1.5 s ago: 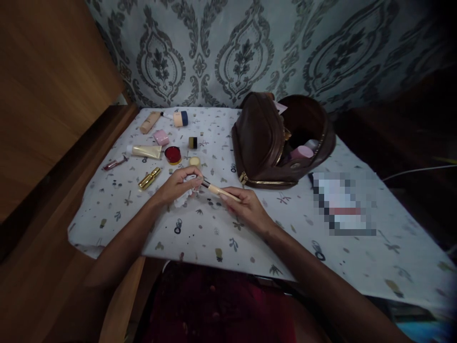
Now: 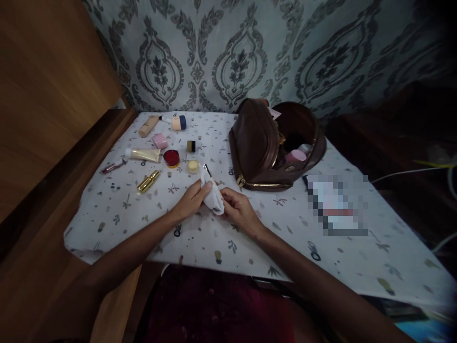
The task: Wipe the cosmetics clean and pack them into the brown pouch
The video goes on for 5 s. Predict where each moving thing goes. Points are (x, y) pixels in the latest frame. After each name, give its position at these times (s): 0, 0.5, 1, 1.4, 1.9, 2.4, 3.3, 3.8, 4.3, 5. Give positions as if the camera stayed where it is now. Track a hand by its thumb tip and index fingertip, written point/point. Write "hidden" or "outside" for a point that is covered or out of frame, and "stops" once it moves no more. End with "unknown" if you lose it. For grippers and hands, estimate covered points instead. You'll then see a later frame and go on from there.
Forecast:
beige concealer tube with metallic cap: (213, 181) (212, 191) (214, 195) (217, 192) (208, 187) (206, 194) (215, 191) (215, 192) (231, 192) (352, 179)
white wipe: (212, 195) (198, 183) (199, 186) (208, 197) (193, 184) (189, 186) (206, 193) (202, 192) (205, 210) (254, 197)
left hand: (213, 182)/(216, 189) (201, 172)/(204, 177) (202, 172)/(206, 178) (218, 191)/(219, 190) (191, 163)/(195, 159) (198, 169)/(199, 175) (202, 195)/(207, 189) (202, 194)/(204, 189) (217, 197)/(211, 204) (272, 179)/(265, 185)
right hand: (214, 199)/(216, 205) (215, 198)/(212, 198) (216, 202)/(212, 197) (218, 201)/(213, 195) (216, 197)/(210, 197) (208, 204)/(210, 203) (218, 195)/(220, 191) (220, 197)/(221, 192) (228, 192)/(222, 188) (354, 184)/(319, 183)

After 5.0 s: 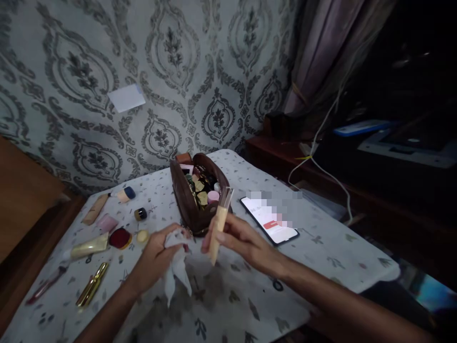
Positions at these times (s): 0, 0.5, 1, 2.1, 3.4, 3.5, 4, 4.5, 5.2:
beige concealer tube with metallic cap: (220, 224) (252, 167) (223, 150) hidden hidden hidden hidden hidden hidden
white wipe: (176, 265) (186, 184) (187, 183) (186, 184) (186, 185) (186, 185) stops
left hand: (186, 238)/(187, 243) (183, 185)/(188, 173) (188, 183)/(188, 172) (187, 183)/(189, 174) (186, 183)/(188, 175) (186, 183)/(188, 175) (185, 183)/(186, 175) (183, 184)/(185, 171) (186, 182)/(188, 170)
right hand: (214, 232)/(208, 233) (254, 174)/(248, 170) (221, 150)/(225, 150) (189, 168)/(193, 172) (190, 163)/(186, 165) (191, 166)/(188, 168) (185, 170)/(188, 173) (190, 173)/(186, 174) (192, 170)/(190, 175)

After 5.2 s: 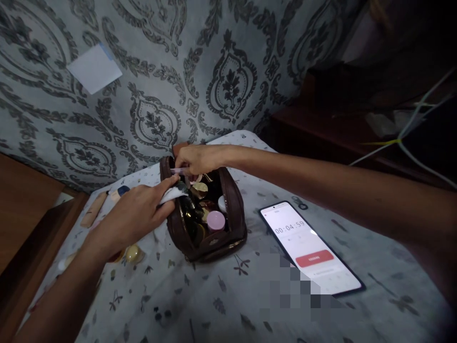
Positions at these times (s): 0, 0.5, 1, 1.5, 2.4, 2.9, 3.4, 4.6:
white wipe: (171, 194) (168, 195) (128, 228) (124, 275) hidden hidden hidden hidden
slim white tube with black cap: hidden (111, 196) (111, 196) (111, 196) (111, 196) (111, 196) hidden (143, 286)
left hand: (171, 197)/(177, 175) (168, 198)/(169, 170) (138, 226)/(137, 204) (118, 287)/(118, 257) (101, 286)/(105, 298) (98, 205)/(108, 196) (118, 195)/(116, 189) (108, 307)/(114, 296)
right hand: (184, 174)/(183, 180) (179, 177)/(180, 180) (183, 170)/(186, 180) (172, 169)/(173, 176) (132, 231)/(128, 215) (134, 228)/(133, 215) (133, 229)/(132, 216) (122, 311)/(130, 298)

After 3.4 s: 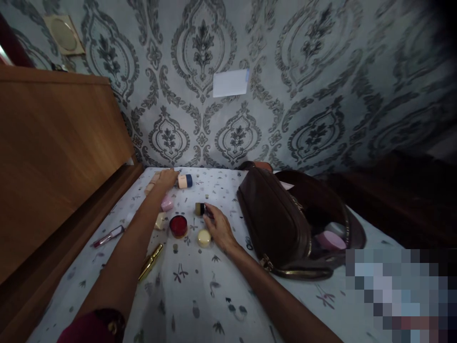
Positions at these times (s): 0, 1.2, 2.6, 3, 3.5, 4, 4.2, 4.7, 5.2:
white wipe: hidden hidden (215, 305) (191, 289) (210, 313) (174, 290) (179, 289) (193, 307) (177, 294)
slim white tube with black cap: hidden (212, 275) (234, 263) (216, 270) (219, 300) (202, 288) (203, 289) (206, 294) (200, 281)
left hand: (182, 179)/(180, 173) (200, 278)/(199, 271) (219, 301)/(212, 317) (192, 283)/(188, 276) (217, 314)/(219, 301) (177, 280)/(176, 278) (182, 283)/(186, 266) (198, 291)/(190, 291) (176, 275)/(180, 277)
right hand: (205, 216)/(202, 203) (220, 289)/(217, 280) (225, 309)/(219, 299) (219, 322)/(221, 311) (224, 317)/(225, 318) (224, 313)/(226, 319) (224, 315)/(224, 317) (221, 315)/(224, 318) (222, 310)/(222, 309)

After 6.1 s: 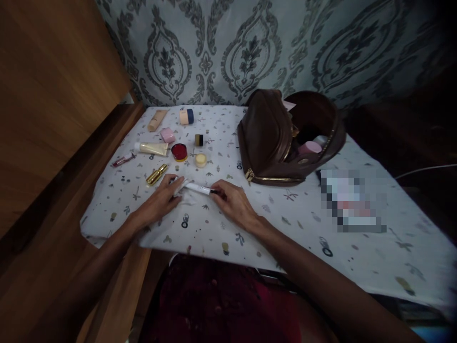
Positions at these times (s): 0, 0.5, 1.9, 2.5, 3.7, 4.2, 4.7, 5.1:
white wipe: (182, 193) (212, 197) hidden (214, 183) (220, 152) (281, 121) (286, 105) hidden
slim white tube with black cap: (199, 189) (190, 185) (194, 171) (209, 164) (293, 148) outside (425, 68) (362, 110)
left hand: (178, 196)/(186, 179) (205, 198)/(217, 184) unknown
right hand: (213, 195)/(210, 192) (207, 190)/(216, 196) (211, 188)/(215, 189) (209, 191)/(213, 192) (321, 146)/(302, 147) outside outside/(413, 84) (365, 101)/(363, 124)

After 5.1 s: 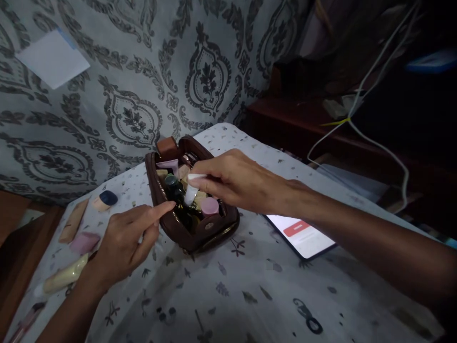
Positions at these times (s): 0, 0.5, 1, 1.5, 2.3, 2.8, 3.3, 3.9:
slim white tube with black cap: (192, 189) (194, 182) (197, 174) (187, 176) (192, 177) (190, 161) (172, 142) hidden
left hand: (154, 220)/(177, 202) (154, 222)/(175, 202) (153, 222)/(173, 202) (152, 222)/(167, 204) (152, 223)/(167, 203) (150, 225)/(168, 203) (152, 225)/(169, 203) (153, 224)/(172, 201)
right hand: (184, 185)/(207, 196) (190, 174)/(211, 183) (192, 168)/(215, 179) (180, 168)/(196, 172) (189, 166)/(188, 167) (189, 150)/(190, 154) (173, 130)/(173, 134) (165, 155)/(163, 158)

